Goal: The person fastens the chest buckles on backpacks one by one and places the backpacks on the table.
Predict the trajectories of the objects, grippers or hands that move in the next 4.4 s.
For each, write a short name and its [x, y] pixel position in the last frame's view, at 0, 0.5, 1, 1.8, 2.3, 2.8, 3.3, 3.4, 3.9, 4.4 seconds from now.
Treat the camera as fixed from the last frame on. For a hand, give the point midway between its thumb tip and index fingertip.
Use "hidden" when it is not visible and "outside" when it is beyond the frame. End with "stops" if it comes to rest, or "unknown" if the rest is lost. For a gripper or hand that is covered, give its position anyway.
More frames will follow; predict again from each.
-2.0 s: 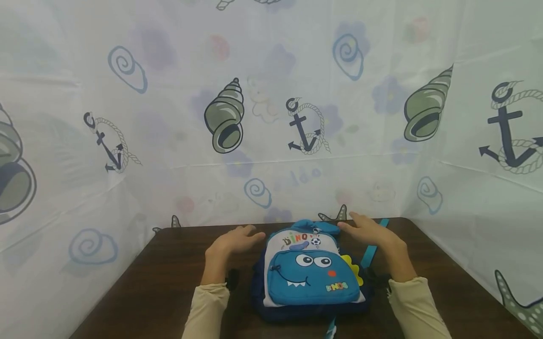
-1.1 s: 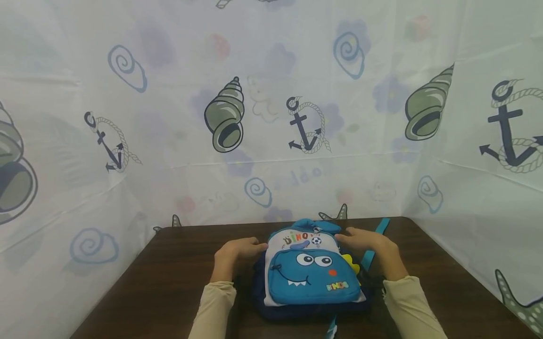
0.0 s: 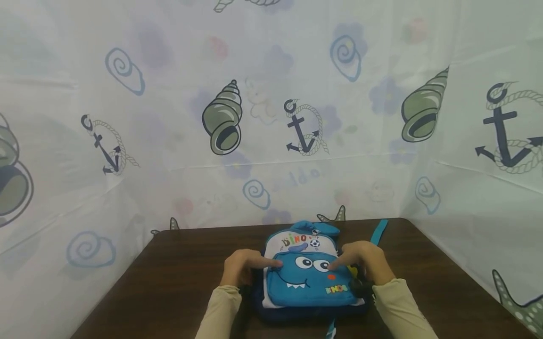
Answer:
blue dinosaur backpack: [310, 272] [308, 272] [308, 271] [308, 268] [307, 265] [307, 262] [305, 260] stops
left hand: [262, 262] [261, 260] [262, 253] [263, 241] [265, 229] [264, 215] [262, 210] [261, 209] [262, 206] [269, 202]
right hand: [328, 260] [328, 262] [326, 263] [327, 262] [327, 262] [324, 263] [321, 263] [321, 262] [319, 264] [315, 266]

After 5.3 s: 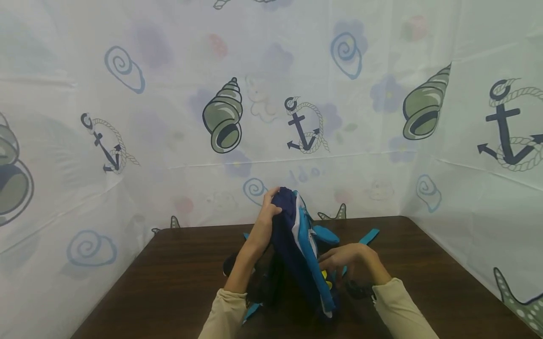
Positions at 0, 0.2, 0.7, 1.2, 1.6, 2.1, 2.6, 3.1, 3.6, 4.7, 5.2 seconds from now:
blue dinosaur backpack: [302, 253] [303, 252] [303, 252] [304, 253] [305, 252] [306, 252] [310, 252] [310, 253] [310, 254] [324, 254] [328, 255]
left hand: [272, 195] [276, 195] [283, 194] [287, 195] [291, 197] [291, 197] [289, 193] [263, 231] [287, 264] [301, 269] [300, 271]
right hand: [310, 265] [309, 265] [307, 266] [306, 268] [308, 269] [308, 256] [303, 191] [289, 196] [291, 199] [318, 199] [325, 199]

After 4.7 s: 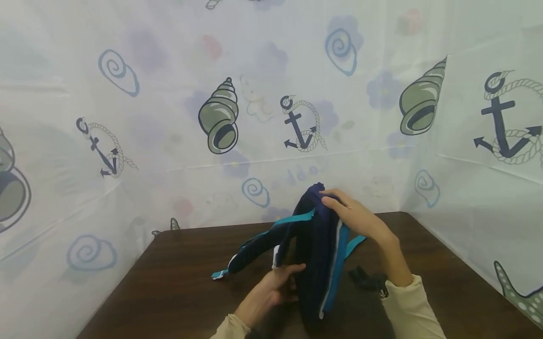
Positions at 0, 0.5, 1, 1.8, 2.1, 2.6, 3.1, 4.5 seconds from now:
blue dinosaur backpack: [322, 252] [326, 253] [330, 255] [332, 256] [333, 258] [331, 260] [329, 263] [315, 271]
left hand: [300, 268] [299, 269] [299, 269] [300, 270] [300, 273] [296, 274] [291, 275] [272, 264]
right hand: [314, 197] [321, 197] [327, 200] [340, 204] [343, 206] [346, 211] [345, 217] [337, 246]

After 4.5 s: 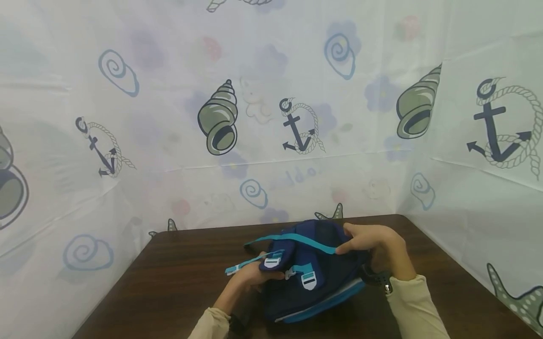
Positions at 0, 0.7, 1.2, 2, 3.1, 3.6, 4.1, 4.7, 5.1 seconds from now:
blue dinosaur backpack: [313, 271] [301, 274] stops
right hand: [334, 246] [328, 262] [327, 264] [306, 248] [286, 278] [277, 282] [283, 279] [291, 245] [290, 231]

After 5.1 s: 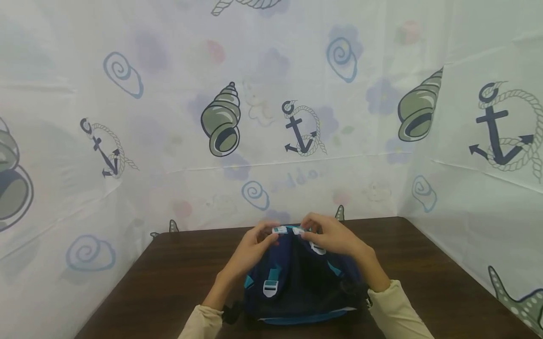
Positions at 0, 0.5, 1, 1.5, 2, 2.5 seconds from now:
left hand: [272, 230] [275, 234] [278, 237] [279, 234] [284, 240] unknown

